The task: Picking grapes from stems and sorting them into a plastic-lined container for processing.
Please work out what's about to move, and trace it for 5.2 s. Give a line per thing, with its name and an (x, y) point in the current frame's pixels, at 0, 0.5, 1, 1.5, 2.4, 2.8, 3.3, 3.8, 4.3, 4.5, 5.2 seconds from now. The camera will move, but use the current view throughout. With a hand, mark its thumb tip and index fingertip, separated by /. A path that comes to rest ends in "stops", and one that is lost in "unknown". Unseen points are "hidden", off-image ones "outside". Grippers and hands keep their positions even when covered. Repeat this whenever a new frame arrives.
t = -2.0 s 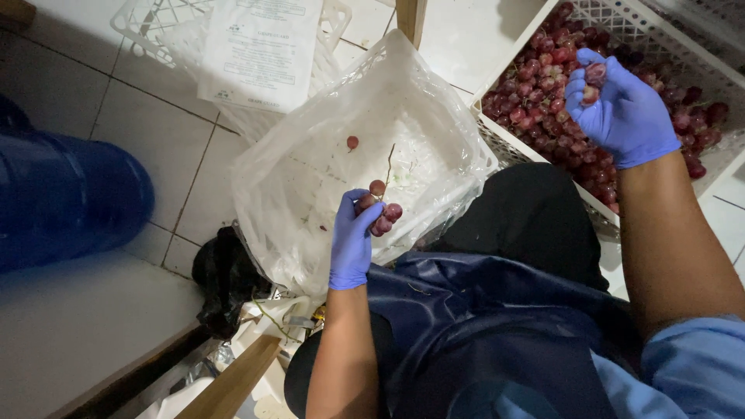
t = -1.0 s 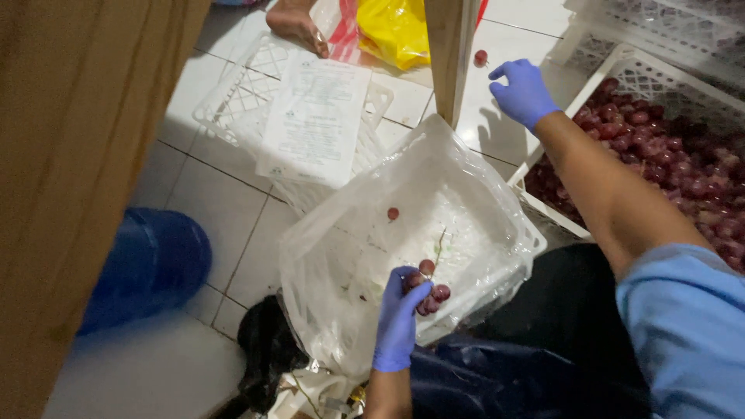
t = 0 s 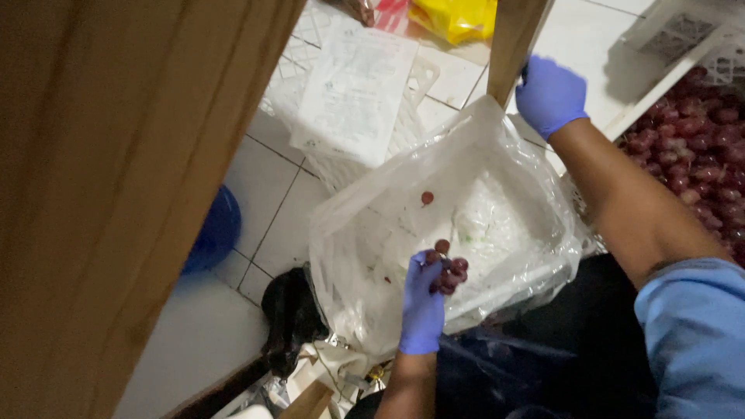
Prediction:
small red grape bunch on stem: (445, 268) (421, 263) (457, 279) (506, 330) outside outside outside outside outside (577, 397) (569, 383)
left hand: (447, 263)/(433, 264) (416, 262)/(415, 247) (461, 281)/(456, 253) (494, 338)/(496, 302) outside/(588, 406) outside outside outside (578, 418)/outside (574, 399)/(567, 404) (562, 380)/(558, 379)
right hand: (527, 84)/(521, 82) (426, 211)/(416, 194) (524, 170)/(526, 165) (536, 322)/(510, 284) outside/(586, 411) outside/(600, 418) outside outside outside outside (567, 407)/(563, 368)

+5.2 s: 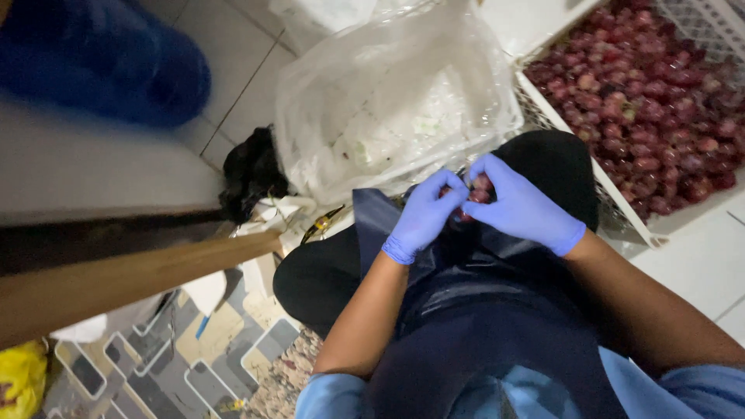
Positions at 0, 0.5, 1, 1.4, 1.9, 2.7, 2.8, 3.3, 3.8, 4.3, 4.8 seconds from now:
small red grape bunch on stem: (471, 193) (461, 252) (414, 223) (422, 191) (435, 198) (422, 198) (434, 196) (466, 191) (429, 222) hidden hidden
left hand: (467, 192)/(464, 194) (465, 257)/(468, 257) (406, 206)/(422, 212) (405, 181)/(418, 177) (438, 208)/(435, 194) (426, 205)/(428, 205) (434, 205)/(435, 204) (468, 191)/(471, 191) (444, 223)/(438, 224) (454, 216)/(450, 217) (445, 304)/(444, 305)
right hand: (466, 208)/(470, 180) (465, 259)/(466, 252) (540, 174)/(529, 168) (534, 148)/(542, 123) (437, 208)/(434, 192) (423, 211)/(426, 197) (434, 205)/(439, 194) (607, 118)/(614, 109) (450, 224)/(435, 205) (464, 212)/(456, 221) (469, 321)/(450, 305)

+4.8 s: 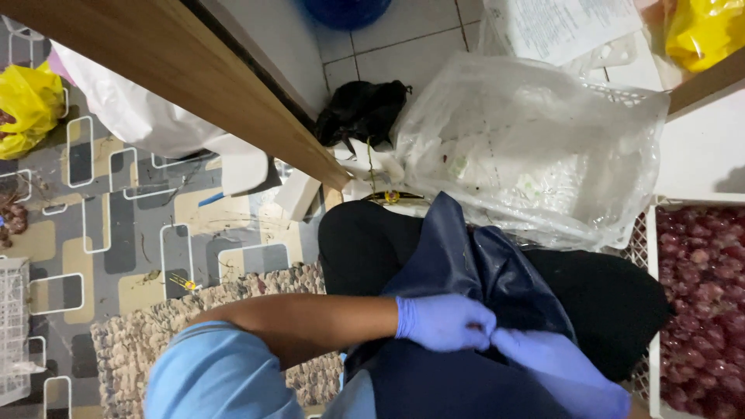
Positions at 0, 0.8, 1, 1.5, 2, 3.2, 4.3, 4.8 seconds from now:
white foam pad: (370, 165) (370, 165) (370, 165) (380, 163) (425, 135) (469, 160) (467, 148) (465, 136)
left hand: (487, 345)/(483, 344) (468, 277)/(466, 278) (475, 278)/(489, 242) (373, 162)/(380, 151) (399, 147)/(396, 121) (423, 159)/(421, 148) (449, 189)/(442, 174) (300, 198)/(300, 194)
right hand: (496, 373)/(484, 347) (459, 200)/(443, 172) (495, 218)/(454, 218) (704, 288)/(710, 287) (509, 182)/(523, 130) (453, 166)/(441, 144) (444, 175)/(433, 148) (432, 168)/(434, 143)

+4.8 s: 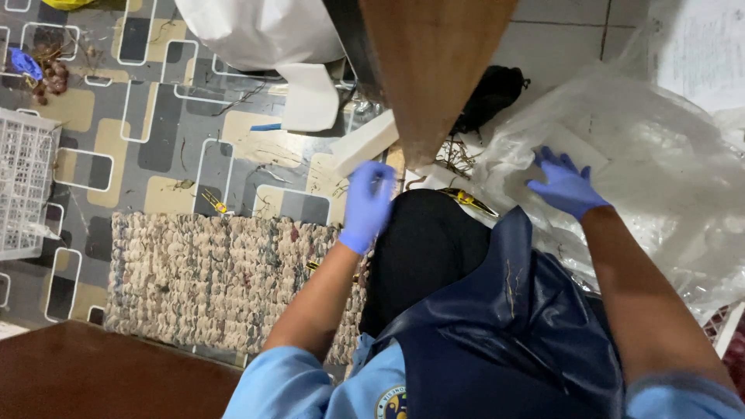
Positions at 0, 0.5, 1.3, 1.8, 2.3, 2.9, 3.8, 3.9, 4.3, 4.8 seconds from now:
white lattice plastic crate: (730, 349) (730, 349) (730, 349) (730, 349) (730, 349) (730, 349) (730, 349) (730, 349) outside outside
heap of loose red grapes: (736, 361) (736, 361) (736, 361) (736, 361) (736, 361) (736, 361) (736, 361) (736, 361) (736, 361) outside
white foam pad: (567, 157) (557, 176) stops
white foam pad: (365, 142) (358, 176) (640, 227) (627, 212) (633, 210) (622, 224) stops
white foam pad: (310, 98) (310, 98) (310, 116) (345, 152) (408, 216) (629, 226) (593, 161) (617, 170) (614, 165) (614, 165)
left hand: (393, 176)/(394, 171) (356, 196)/(354, 169) (365, 136)/(357, 132) (332, 135)/(323, 122) (400, 213)/(394, 170) (608, 197)/(601, 184) (599, 155)/(597, 146) (627, 160)/(628, 150) outside outside
right hand: (524, 182)/(532, 154) (530, 195)/(529, 177) (675, 203)/(702, 205) (634, 204)/(701, 194) (590, 207)/(621, 173) (691, 237)/(701, 204) (695, 205)/(713, 185) outside outside outside

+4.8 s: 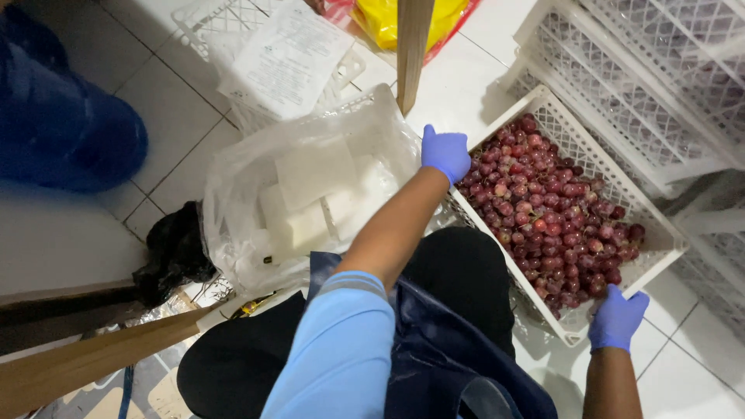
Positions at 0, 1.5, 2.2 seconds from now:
white lattice plastic crate: (559, 212) (552, 301) (510, 297)
heap of loose red grapes: (547, 219) (528, 307) (488, 308)
left hand: (452, 155)/(462, 158) (364, 244)/(347, 243) (342, 268)/(334, 266)

